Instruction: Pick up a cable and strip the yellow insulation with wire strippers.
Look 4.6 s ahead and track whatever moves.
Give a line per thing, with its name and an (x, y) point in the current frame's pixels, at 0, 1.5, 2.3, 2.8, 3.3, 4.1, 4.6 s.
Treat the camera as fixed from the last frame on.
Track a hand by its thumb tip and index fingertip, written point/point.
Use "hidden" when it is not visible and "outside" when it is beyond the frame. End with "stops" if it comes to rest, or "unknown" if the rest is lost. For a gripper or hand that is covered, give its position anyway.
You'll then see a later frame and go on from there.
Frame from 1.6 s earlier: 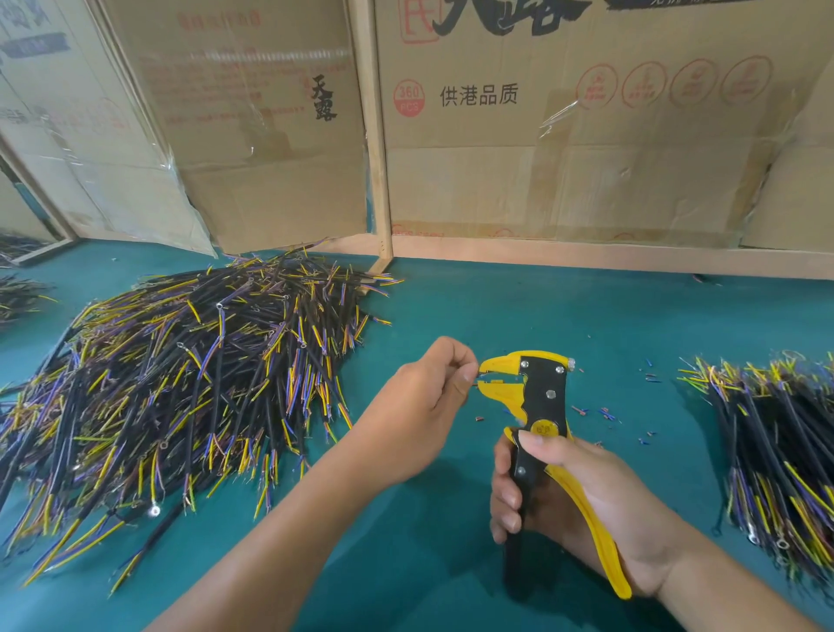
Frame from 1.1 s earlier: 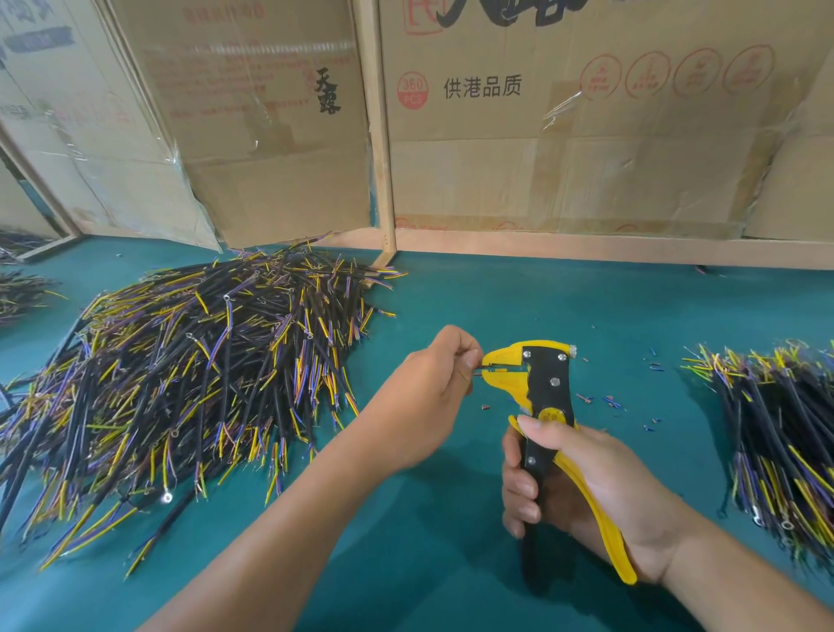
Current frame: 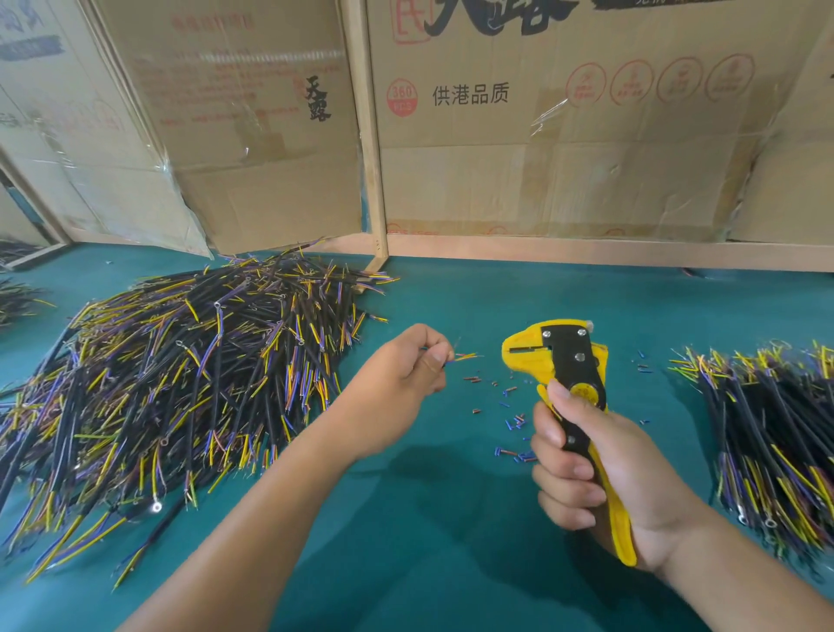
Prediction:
yellow and black wire strippers: (579, 407) (540, 431) (543, 434) (554, 424) (547, 425) (546, 432) (569, 412)
black cable with yellow and purple wires: (430, 361) (411, 385) (416, 390) (412, 390) (399, 384) (403, 387) (385, 374)
left hand: (439, 347)/(443, 367) (465, 386)/(461, 374) (463, 386)/(460, 364) (471, 391)/(463, 370) (462, 383)/(453, 370) (469, 383)/(458, 354) (442, 362)/(432, 341)
right hand: (545, 391)/(557, 443) (507, 436)/(495, 466) (504, 432)/(512, 479) (517, 413)/(539, 471) (516, 414)/(516, 466) (509, 426)/(525, 481) (533, 380)/(525, 434)

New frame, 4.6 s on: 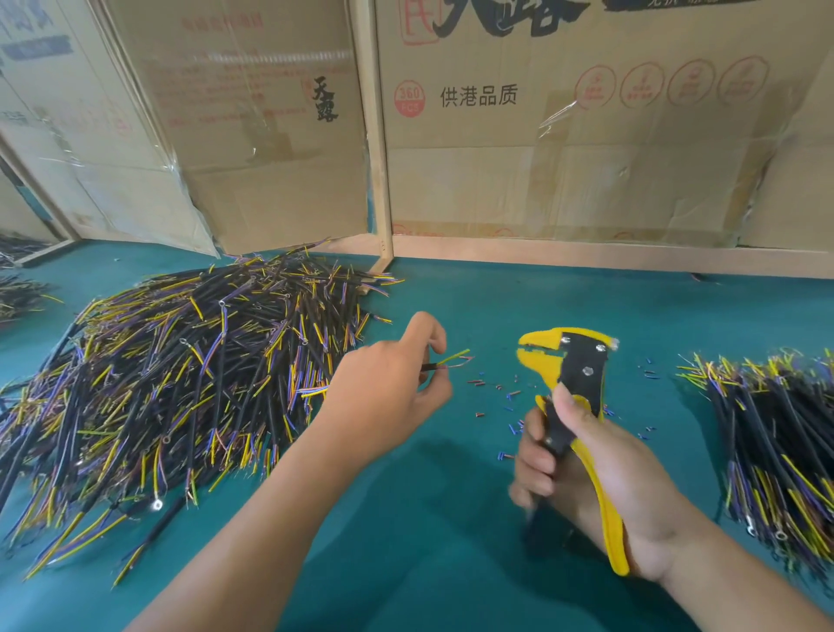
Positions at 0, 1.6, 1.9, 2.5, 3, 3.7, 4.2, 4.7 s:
yellow and black wire strippers: (575, 417) (557, 412) (551, 411) stops
black cable with yellow and purple wires: hidden hidden hidden hidden hidden (298, 336) (300, 338) (391, 323)
left hand: (446, 365)/(436, 343) (494, 338)/(496, 325) (334, 350)/(309, 354) (318, 351)/(319, 351) (304, 354)/(299, 350) (319, 352)/(306, 368) (316, 354)/(305, 370) (388, 332)/(370, 339)
right hand: (538, 384)/(529, 438) (535, 383)/(502, 424) (534, 383)/(494, 423) stops

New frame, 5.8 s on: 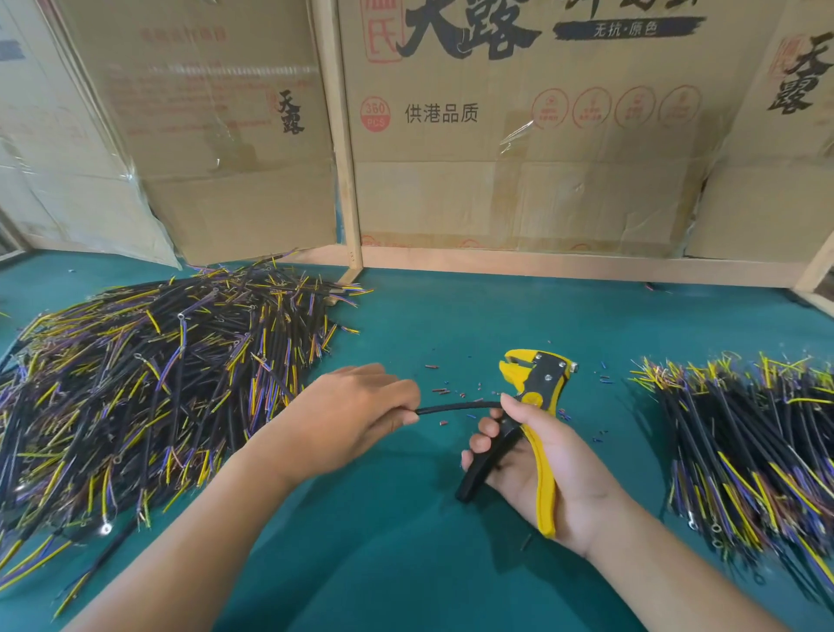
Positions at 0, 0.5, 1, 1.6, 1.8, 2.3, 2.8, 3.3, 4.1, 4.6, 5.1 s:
yellow and black wire strippers: (528, 414) (512, 413) (511, 417) (511, 419) (509, 418) stops
black cable with yellow and purple wires: (440, 408) (425, 415) (448, 400) (457, 407) (464, 411) (449, 405) (439, 404) (437, 415) (433, 422) (443, 404) (395, 387)
left hand: (416, 410)/(400, 412) (460, 404)/(463, 429) (456, 395)/(476, 384) (460, 402)/(478, 393) (467, 398)/(485, 406) (461, 392)/(460, 408) (443, 392)/(466, 391) (454, 407)/(461, 401) (432, 369)/(473, 400) (446, 385)/(455, 398) (405, 383)/(400, 379)
right hand: (492, 396)/(490, 416) (474, 406)/(463, 426) (478, 405)/(461, 426) (477, 405)/(465, 427) (472, 406)/(462, 430) (474, 406)/(460, 429) (475, 407)/(461, 435) (474, 405)/(463, 436) (475, 407)/(456, 422) (472, 408)/(460, 433) (477, 410)/(458, 433)

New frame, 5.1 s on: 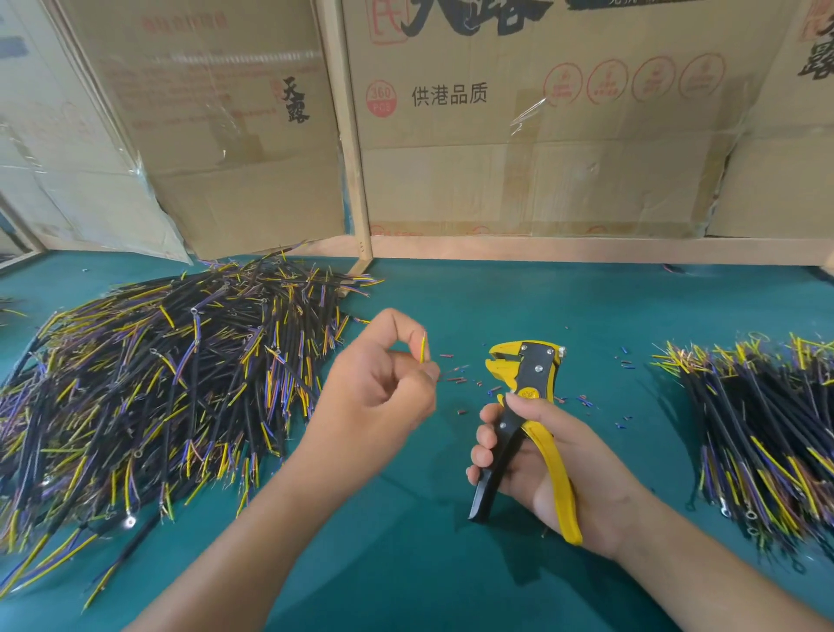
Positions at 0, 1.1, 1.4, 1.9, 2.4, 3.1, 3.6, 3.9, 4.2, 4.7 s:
yellow and black wire strippers: (526, 409) (507, 441) (507, 440) (509, 442) (519, 439) (543, 417) (517, 429) stops
black cable with yellow and purple wires: (414, 375) (408, 374) (415, 379) (428, 375) (435, 377) (396, 373) (411, 380) (424, 384) stops
left hand: (424, 371)/(419, 366) (427, 347)/(433, 332) (439, 354)/(443, 341) (431, 352)/(452, 361) (439, 359)/(457, 359) (429, 347)/(417, 359) (421, 383)/(428, 366) (448, 383)/(442, 383) (441, 391)/(441, 385) (453, 381)/(448, 379)
right hand: (497, 398)/(478, 422) (476, 462)/(457, 473) (476, 461)/(454, 473) (467, 452)/(461, 473) (474, 435)/(476, 482) (503, 409)/(517, 461) (485, 432)/(458, 459) (485, 427)/(458, 456) stops

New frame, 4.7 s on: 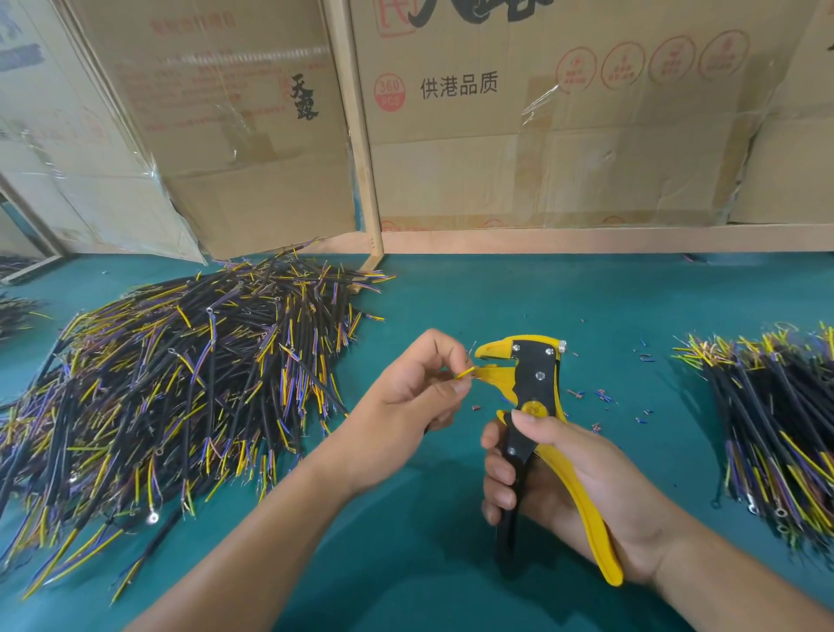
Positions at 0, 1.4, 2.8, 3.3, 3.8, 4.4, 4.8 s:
yellow and black wire strippers: (533, 421) (532, 424) (538, 437) (537, 440) (540, 439) (533, 453) (538, 441)
black cable with yellow and purple wires: (440, 383) (419, 387) (424, 395) (428, 388) (419, 401) (419, 408) (418, 410)
left hand: (468, 377)/(464, 375) (445, 385)/(453, 386) (475, 411)/(453, 400) (460, 385)/(450, 370) (461, 409)/(462, 355) (458, 419)/(469, 344) (466, 429)/(471, 348)
right hand: (502, 421)/(477, 449) (505, 423)/(480, 452) (516, 447)/(492, 478) (514, 449)/(490, 482) (515, 448)/(495, 481) (511, 468)/(492, 502) (512, 446)/(510, 499)

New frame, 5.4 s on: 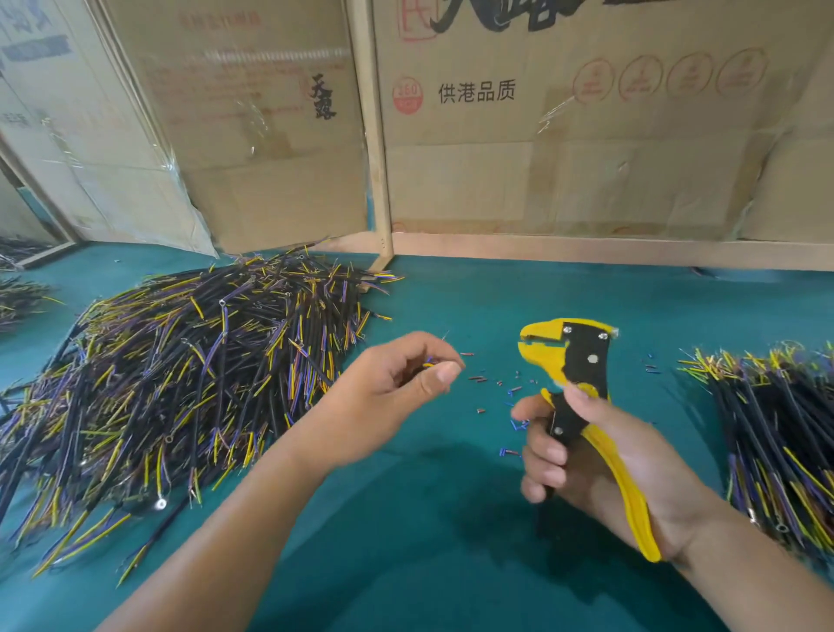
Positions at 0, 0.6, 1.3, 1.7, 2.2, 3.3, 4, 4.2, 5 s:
yellow and black wire strippers: (580, 405) (562, 405) (570, 432) (561, 407) (555, 407) stops
black cable with yellow and purple wires: (412, 375) (399, 400) (749, 337) hidden hidden hidden hidden hidden hidden
black cable with yellow and purple wires: hidden hidden hidden hidden (335, 390) (419, 403) (414, 386) (417, 385) (394, 391)
left hand: (449, 371)/(456, 372) (412, 315)/(424, 364) (689, 246)/(708, 280) (574, 251)/(581, 262) (334, 406)/(343, 394) (426, 364)/(414, 348) (444, 382)/(394, 414) (441, 372)/(439, 386) (409, 344)/(434, 364)
right hand: (560, 394)/(507, 419) (536, 394)/(491, 419) (534, 399)/(515, 425) (536, 392)/(498, 421) (531, 391)/(490, 420) stops

